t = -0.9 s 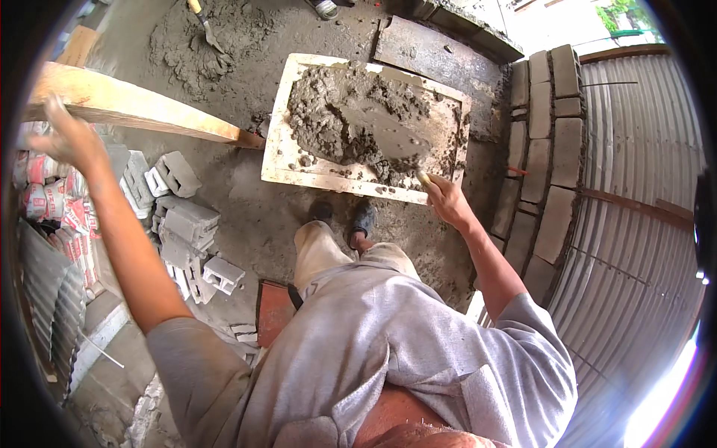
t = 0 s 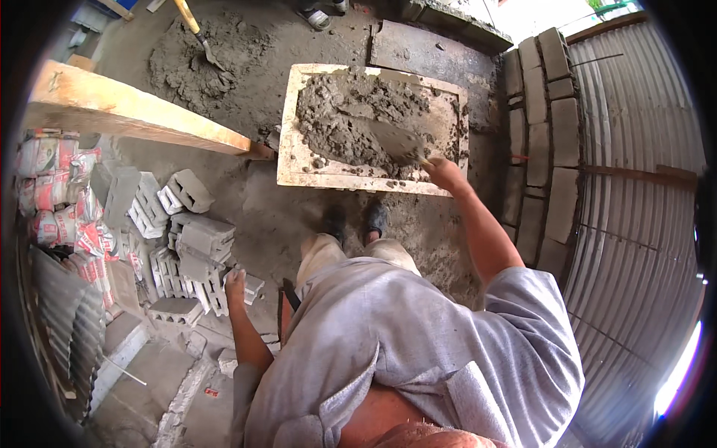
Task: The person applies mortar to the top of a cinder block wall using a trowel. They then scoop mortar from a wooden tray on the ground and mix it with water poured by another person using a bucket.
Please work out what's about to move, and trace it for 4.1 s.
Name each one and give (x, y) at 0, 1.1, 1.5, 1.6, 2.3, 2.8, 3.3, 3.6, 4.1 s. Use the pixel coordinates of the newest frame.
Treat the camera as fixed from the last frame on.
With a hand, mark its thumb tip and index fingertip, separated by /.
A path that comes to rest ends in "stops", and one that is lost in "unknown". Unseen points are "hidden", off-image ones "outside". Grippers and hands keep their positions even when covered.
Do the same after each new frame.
metal trowel with yellow handle: (398, 141) (394, 152) (405, 171) (409, 163) (375, 147) (330, 141) (349, 125) (398, 115) (375, 103)
left hand: (243, 269)/(238, 270) (261, 291)/(256, 289) (273, 294)/(266, 293) (285, 298)/(277, 297) (281, 297)/(273, 295) (290, 321)/(284, 320) (294, 326)/(289, 325) (288, 302)/(284, 300) (323, 323)/(323, 320)
right hand: (422, 160)/(426, 163) (407, 182)/(411, 195) (433, 160)/(439, 157) (436, 154)/(442, 150) (399, 168)/(406, 173) (334, 161)/(340, 170) (341, 150)/(343, 161) (423, 148)/(422, 155) (398, 108)/(400, 112)

